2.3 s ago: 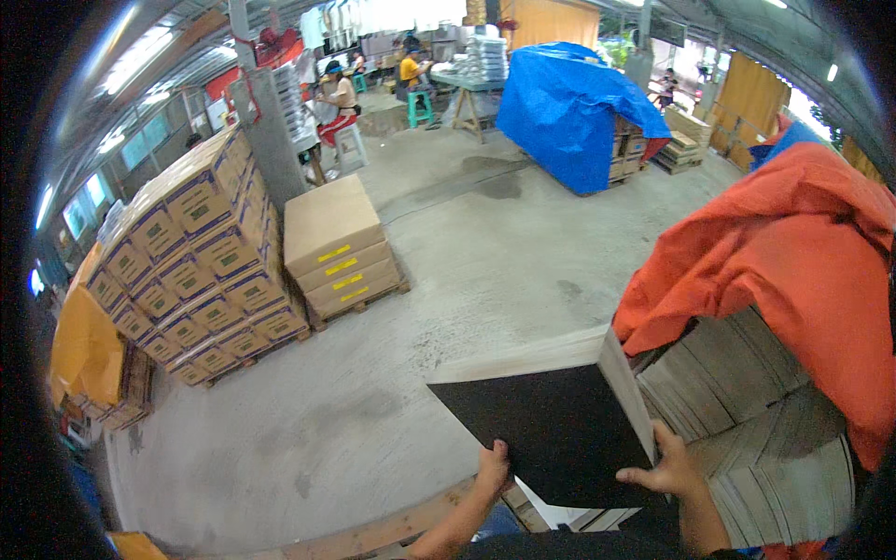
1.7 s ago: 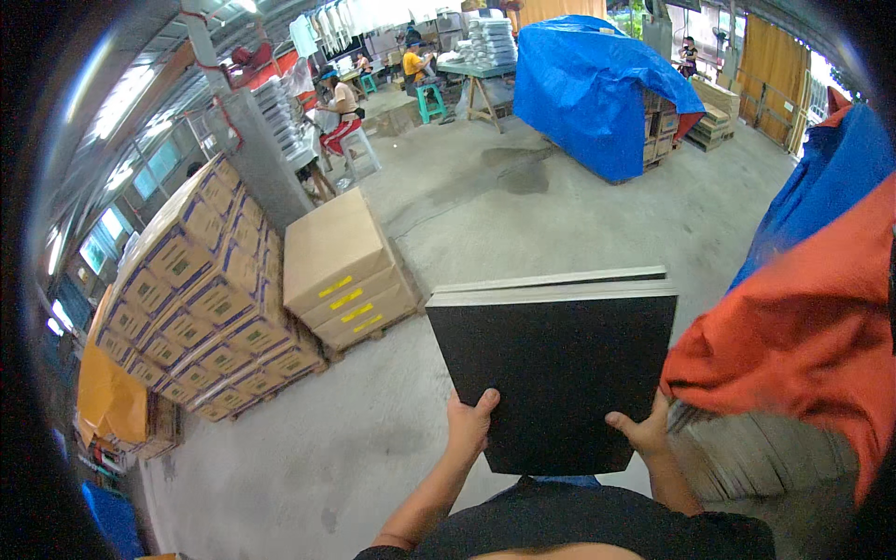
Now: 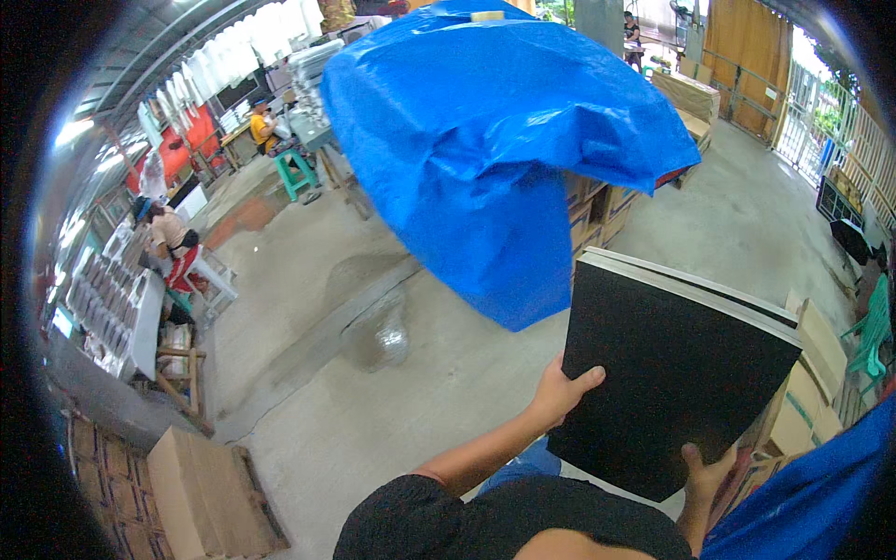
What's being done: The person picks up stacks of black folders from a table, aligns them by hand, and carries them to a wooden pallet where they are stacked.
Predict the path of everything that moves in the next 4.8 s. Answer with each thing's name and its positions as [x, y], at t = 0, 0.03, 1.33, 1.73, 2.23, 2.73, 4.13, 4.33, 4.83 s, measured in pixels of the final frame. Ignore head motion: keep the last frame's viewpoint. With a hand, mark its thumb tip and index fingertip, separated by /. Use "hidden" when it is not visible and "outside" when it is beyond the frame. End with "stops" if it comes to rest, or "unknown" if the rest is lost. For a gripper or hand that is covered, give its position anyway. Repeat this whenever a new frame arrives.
stack of black folders: [672, 378] [677, 363] [770, 147] [778, 147] [767, 121] [775, 125] [732, 86] [720, 81] [687, 66]
left hand: [602, 373]/[592, 357] [614, 354]/[604, 340] [753, 139]/[746, 140] [765, 137]/[760, 140] [758, 117]/[753, 117] [764, 118]/[761, 116] [730, 85]/[725, 85] [720, 80]/[714, 80] [688, 64]/[684, 67]
right hand: [681, 451]/[718, 425] [691, 430]/[724, 407] [782, 159]/[791, 165] [787, 158]/[795, 164] [777, 127]/[779, 130] [780, 135]/[786, 138] [741, 94]/[740, 91] [728, 87]/[725, 83] [693, 70]/[690, 67]

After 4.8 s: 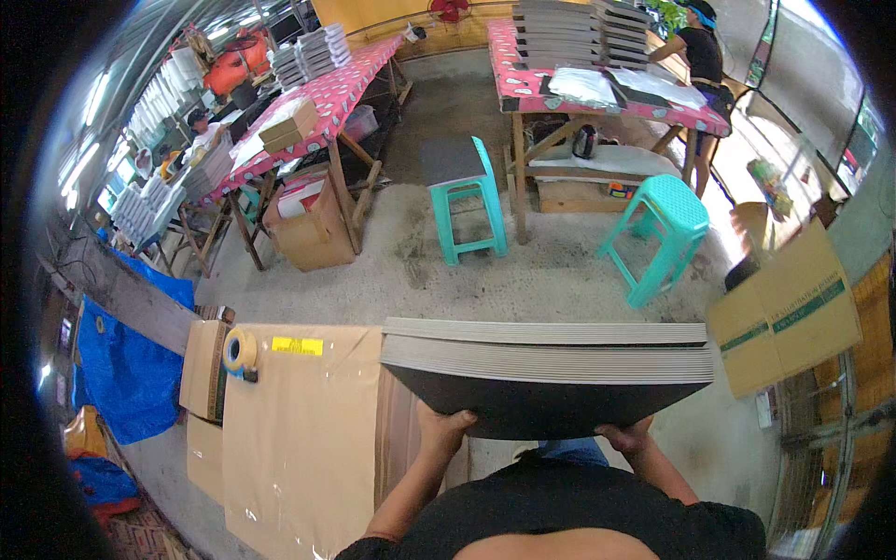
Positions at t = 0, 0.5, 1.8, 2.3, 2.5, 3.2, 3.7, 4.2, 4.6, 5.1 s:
stack of black folders: [546, 381] [437, 206] [394, 82] [468, 39] [486, 20] [517, 16] [522, 21] [532, 39] [526, 29] outside
left hand: [478, 408]/[459, 377] [398, 239]/[379, 240] [371, 80]/[372, 85] [457, 42]/[462, 39] [486, 25]/[493, 23] [518, 36]/[524, 37] [511, 26]/[521, 29] [510, 28]/[518, 25] [497, 18]/[506, 19] outside
right hand: [591, 429]/[617, 386] [491, 179]/[492, 153] [402, 76]/[418, 78] [468, 52]/[483, 52] [493, 39]/[508, 40] [517, 22]/[534, 25] [524, 34]/[539, 38] [525, 59]/[542, 70] [513, 52]/[525, 57] outside

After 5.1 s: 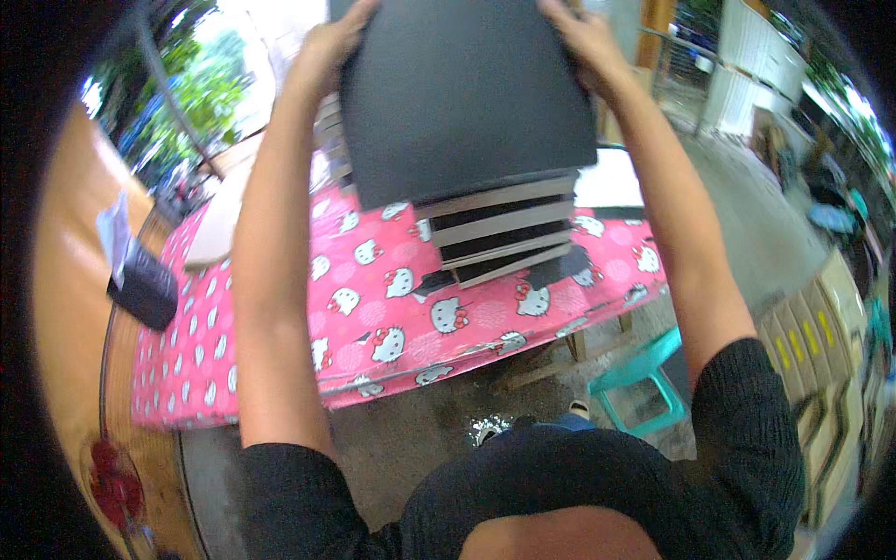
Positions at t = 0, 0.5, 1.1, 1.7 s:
stack of black folders: [462, 98] [443, 126] [395, 105] [395, 105]
bundle of clear plastic bags: [608, 179] [608, 179] [587, 177] [596, 245]
left hand: outside/[350, 22] [356, 81]/[336, 95] [559, 383]/[570, 282] [559, 283]/[547, 275]
right hand: [543, 2]/[539, 15] [604, 10]/[605, 8] [620, 207]/[612, 197] [654, 183]/[643, 174]

